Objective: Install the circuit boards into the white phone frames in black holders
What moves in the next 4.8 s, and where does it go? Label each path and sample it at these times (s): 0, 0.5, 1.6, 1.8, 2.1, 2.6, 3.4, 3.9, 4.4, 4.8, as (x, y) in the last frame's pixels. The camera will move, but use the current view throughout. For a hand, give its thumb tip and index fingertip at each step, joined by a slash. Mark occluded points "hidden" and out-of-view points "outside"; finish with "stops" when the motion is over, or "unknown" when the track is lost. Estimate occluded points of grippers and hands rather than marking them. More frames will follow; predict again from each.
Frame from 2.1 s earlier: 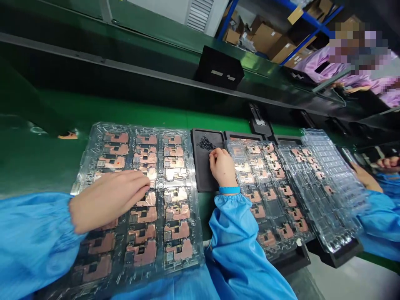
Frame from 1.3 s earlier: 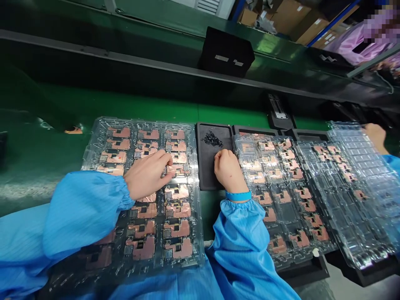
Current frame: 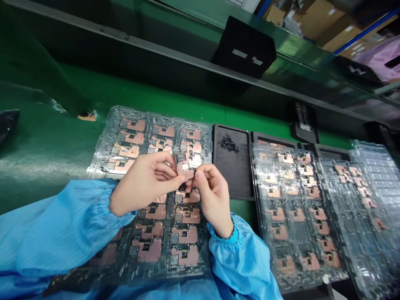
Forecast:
copper-shielded circuit board: (184, 167) (183, 169) (156, 144) (154, 150) (165, 166) (174, 180) (175, 182) (179, 180) (189, 176) (188, 173)
left hand: (186, 179)/(175, 177) (186, 177)/(175, 172) (161, 140)/(158, 131) (160, 144)/(154, 134) (171, 163)/(170, 153) (177, 172)/(184, 158) (181, 173)/(187, 161) (180, 171)/(184, 156) unknown
right hand: (196, 169)/(195, 175) (203, 170)/(200, 176) (202, 174)/(200, 175) (207, 172)/(205, 176) (202, 173)/(201, 176) (186, 180)/(190, 179) (183, 182)/(186, 179) (188, 181)/(194, 175) (202, 169)/(194, 173) (205, 159)/(201, 159)

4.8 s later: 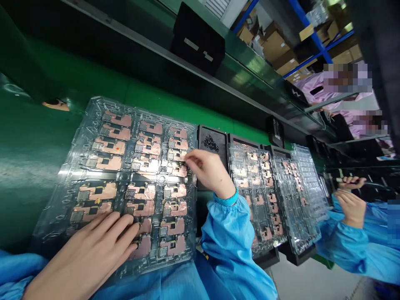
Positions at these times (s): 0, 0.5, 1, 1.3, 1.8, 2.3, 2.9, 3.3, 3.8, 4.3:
left hand: (120, 242)/(137, 234) (126, 243)/(130, 241) (123, 249)/(126, 233) (123, 239)/(130, 235) (133, 186)/(142, 180) (132, 185)/(140, 179) (132, 189)/(141, 182) (110, 186)/(120, 176) unknown
right hand: (193, 156)/(189, 156) (204, 143)/(203, 145) (204, 143)/(202, 145) (204, 147)/(202, 149) (150, 191)/(154, 194) (148, 191)/(152, 194) (149, 197)/(147, 202) (151, 203)/(151, 209) (150, 201)/(150, 195) (211, 148)/(210, 150)

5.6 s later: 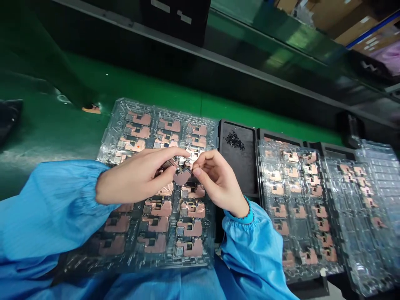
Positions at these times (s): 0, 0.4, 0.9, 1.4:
left hand: (177, 167)/(190, 153) (175, 168)/(189, 159) (175, 168)/(188, 157) (175, 172)/(191, 165)
right hand: (195, 170)/(198, 166) (189, 171)/(194, 169) (191, 170)/(195, 170) (192, 176)/(191, 175)

